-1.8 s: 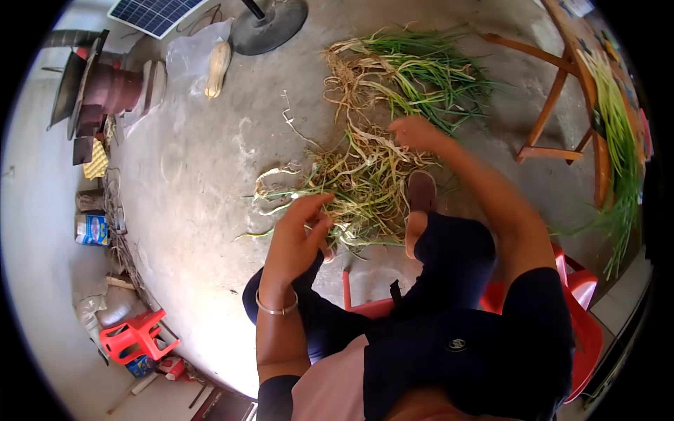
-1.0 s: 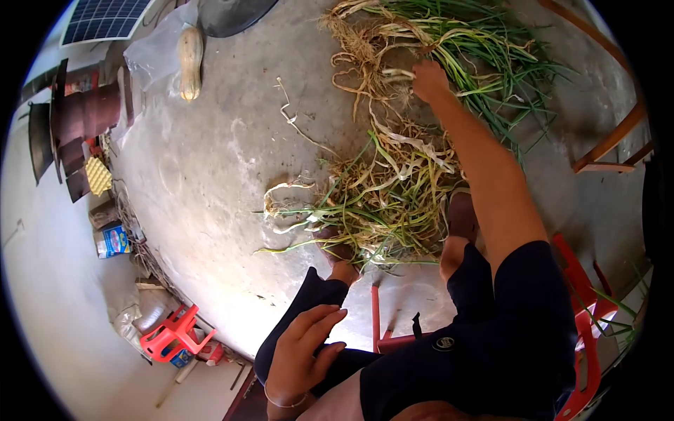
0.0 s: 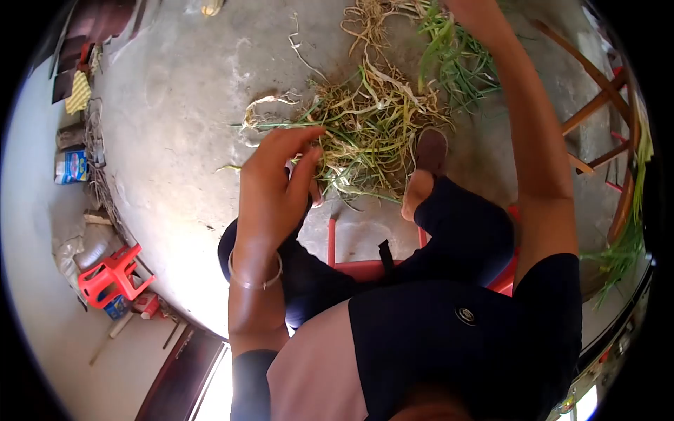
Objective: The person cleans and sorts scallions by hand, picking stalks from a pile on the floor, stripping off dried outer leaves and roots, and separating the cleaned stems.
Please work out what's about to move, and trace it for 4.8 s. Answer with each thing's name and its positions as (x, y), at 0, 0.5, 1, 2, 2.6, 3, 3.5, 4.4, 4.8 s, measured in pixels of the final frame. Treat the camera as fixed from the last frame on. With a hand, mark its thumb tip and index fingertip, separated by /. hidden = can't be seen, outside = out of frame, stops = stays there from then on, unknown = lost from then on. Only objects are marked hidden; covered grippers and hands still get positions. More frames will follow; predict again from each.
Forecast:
bunch of scallions with pale stems: (442, 19) (396, 96) (347, 98) (331, 122) (340, 123) (307, 114) (298, 108) (349, 129) (330, 116)
scallion with dry outer leaves: (442, 16) (403, 75) (374, 62) (367, 95) (373, 105) (394, 90) (381, 86) (557, 54) (477, 50)
left hand: (320, 158)/(324, 133) (374, 155)/(367, 135) (326, 126)/(342, 116) (330, 129)/(333, 114) (339, 135)/(342, 122) (307, 121)/(313, 113) (297, 121)/(301, 111) (341, 155)/(344, 145) (331, 136)/(337, 112)
right hand: outside (361, 84)/(355, 82) (377, 89)/(353, 69) (340, 112)/(338, 103) (354, 122)/(361, 109) (368, 111)/(365, 107) (350, 103)/(348, 81) (524, 24)/(518, 22) (458, 38)/(452, 26)

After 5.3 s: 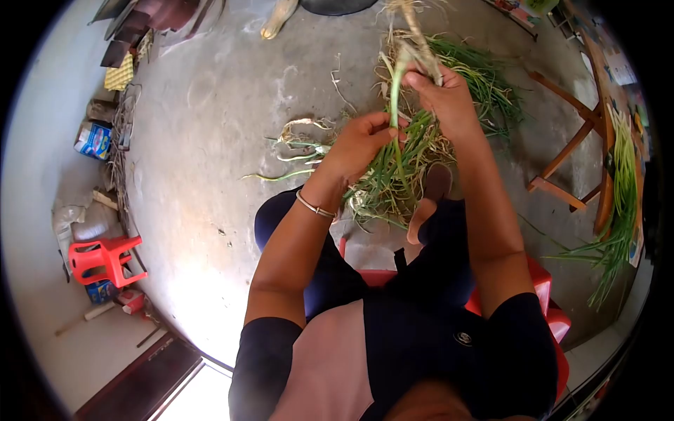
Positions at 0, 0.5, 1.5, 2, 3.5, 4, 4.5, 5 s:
bunch of scallions with pale stems: (395, 121) (338, 97) (323, 86) (260, 88) (252, 105) (360, 119) (350, 117) (330, 111)
scallion with dry outer leaves: (434, 72) (405, 103) (379, 122) (435, 91) (427, 90) (398, 94) (404, 85) (433, 74)
left hand: (394, 129)/(401, 122) (332, 89)/(336, 82) (329, 86)/(329, 78) (260, 87)/(259, 77) (242, 101)/(242, 95) (394, 130)/(392, 120) (387, 118)/(384, 108) (363, 104)/(360, 98)
right hand: (411, 76)/(405, 67) (387, 113)/(384, 115) (361, 130)/(373, 135) (414, 99)/(411, 95) (421, 87)/(408, 83) (406, 80)/(385, 81) (409, 79)/(392, 81) (417, 75)/(415, 76)

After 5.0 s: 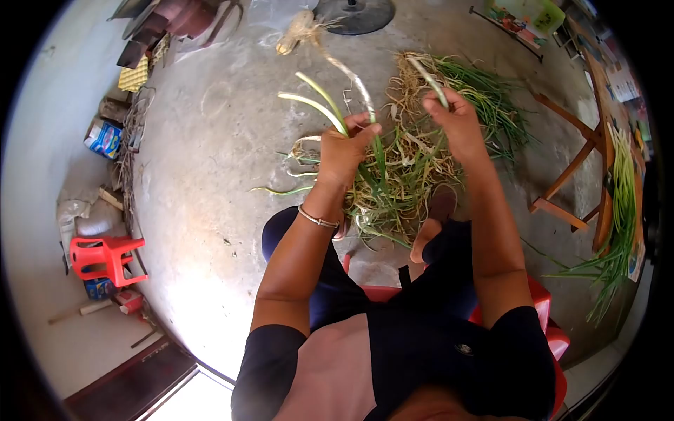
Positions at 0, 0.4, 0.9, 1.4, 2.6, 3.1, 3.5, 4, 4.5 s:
bunch of scallions with pale stems: (345, 131) (359, 133) (362, 137) (366, 139) (368, 141) (366, 146) (354, 147) (356, 136) (365, 138)
scallion with dry outer leaves: (442, 99) (415, 120) (495, 91) (419, 119) (446, 104) (512, 97) (528, 106) (442, 118) (402, 150)
left hand: (377, 126)/(374, 119) (392, 138)/(386, 132) (390, 138)/(389, 136) (393, 136)/(395, 137) (393, 138)/(398, 141) (386, 148)/(390, 156) (379, 152)/(380, 158) (381, 147)/(375, 145) (385, 156)/(379, 149)
right hand: (428, 100)/(426, 100) (394, 126)/(397, 122) (470, 86)/(472, 83) (396, 124)/(396, 121) (438, 104)/(438, 96) (504, 95)/(506, 94) (522, 103)/(526, 104) (431, 119)/(428, 107) (405, 152)/(398, 142)

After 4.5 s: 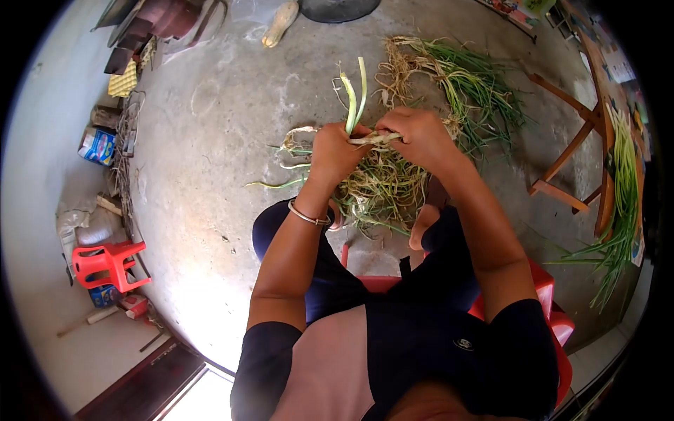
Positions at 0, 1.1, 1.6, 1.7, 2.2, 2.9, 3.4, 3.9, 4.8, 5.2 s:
bunch of scallions with pale stems: (351, 126) (334, 124) (326, 124) (333, 125) (322, 123) (358, 134) (333, 112) (270, 116) (231, 126) (346, 125)
scallion with dry outer leaves: (390, 137) (474, 85) (481, 89) (458, 95) (433, 104) (462, 77) (426, 103) (408, 131) (441, 96) (426, 110)
left hand: (373, 144)/(367, 137) (363, 128)/(358, 124) (352, 129)/(347, 130) (358, 130)/(351, 129) (352, 120)/(350, 123) (379, 134)/(378, 148) (331, 98)/(343, 103) (231, 103)/(246, 100) (210, 118)/(223, 112) (373, 121)/(368, 115)
right hand: (393, 139)/(385, 128) (464, 87)/(468, 81) (472, 86)/(470, 75) (451, 95)/(445, 82) (434, 111)/(433, 101) (446, 81)/(443, 84) (408, 111)/(400, 102) (399, 141)/(393, 141) (430, 95)/(416, 88) (423, 81)/(398, 88)

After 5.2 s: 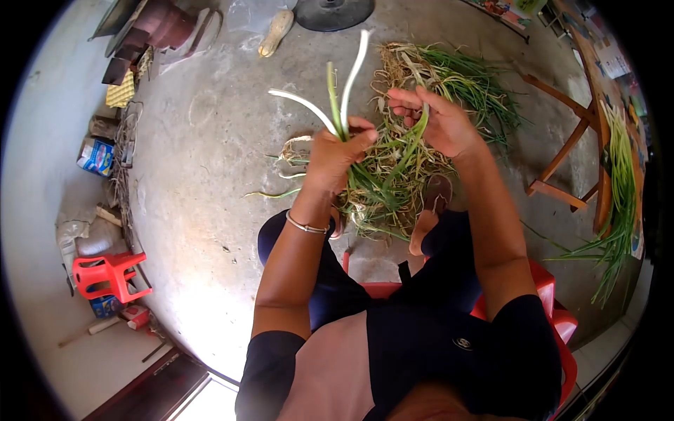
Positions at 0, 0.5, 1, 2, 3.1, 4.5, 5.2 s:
bunch of scallions with pale stems: (344, 135) (350, 135) (345, 135) (351, 141) (339, 134) (251, 137) (338, 123)
scallion with dry outer leaves: (422, 118) (385, 114) (385, 124) (387, 123) (366, 111) hidden hidden
left hand: (371, 130)/(366, 125) (381, 137)/(376, 129) (368, 139)/(365, 133) (377, 139)/(377, 132) (358, 125)/(367, 130) (237, 117)/(245, 112) (339, 110)/(349, 108)
right hand: (419, 89)/(395, 97) (386, 125)/(379, 118) (421, 99)/(418, 100) (398, 103)/(394, 109) (439, 99)/(438, 98) (432, 121)/(421, 107) (401, 111)/(396, 109)

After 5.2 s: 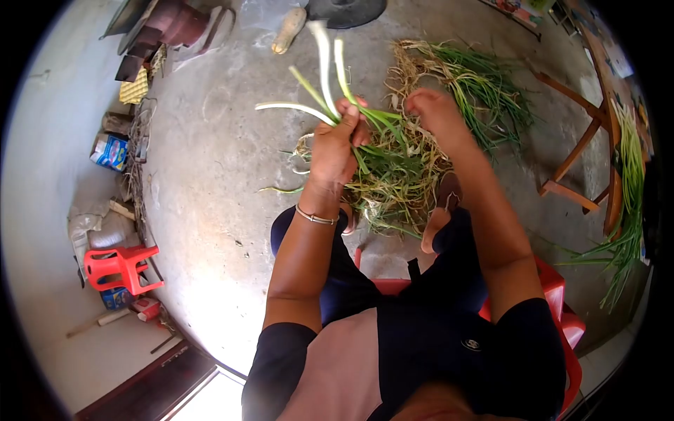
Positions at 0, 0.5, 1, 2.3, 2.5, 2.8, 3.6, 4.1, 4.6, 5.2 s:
bunch of scallions with pale stems: (348, 118) (372, 129) (413, 124) hidden hidden (637, 167) (631, 174) stops
bunch of scallions with roots: hidden hidden hidden hidden hidden hidden (464, 101) (464, 101) (455, 86) (457, 68)
left hand: (350, 105)/(360, 103) (381, 120)/(392, 119) (414, 153)/(418, 150) (413, 179)/(417, 172) (420, 179)/(423, 172) (404, 170)/(408, 163) (390, 182)/(395, 165) (381, 159)/(383, 144) (374, 153)/(379, 136) (375, 174)/(376, 160)
right hand: (413, 107)/(407, 105) (385, 127)/(368, 115) (420, 90)/(408, 95) unknown

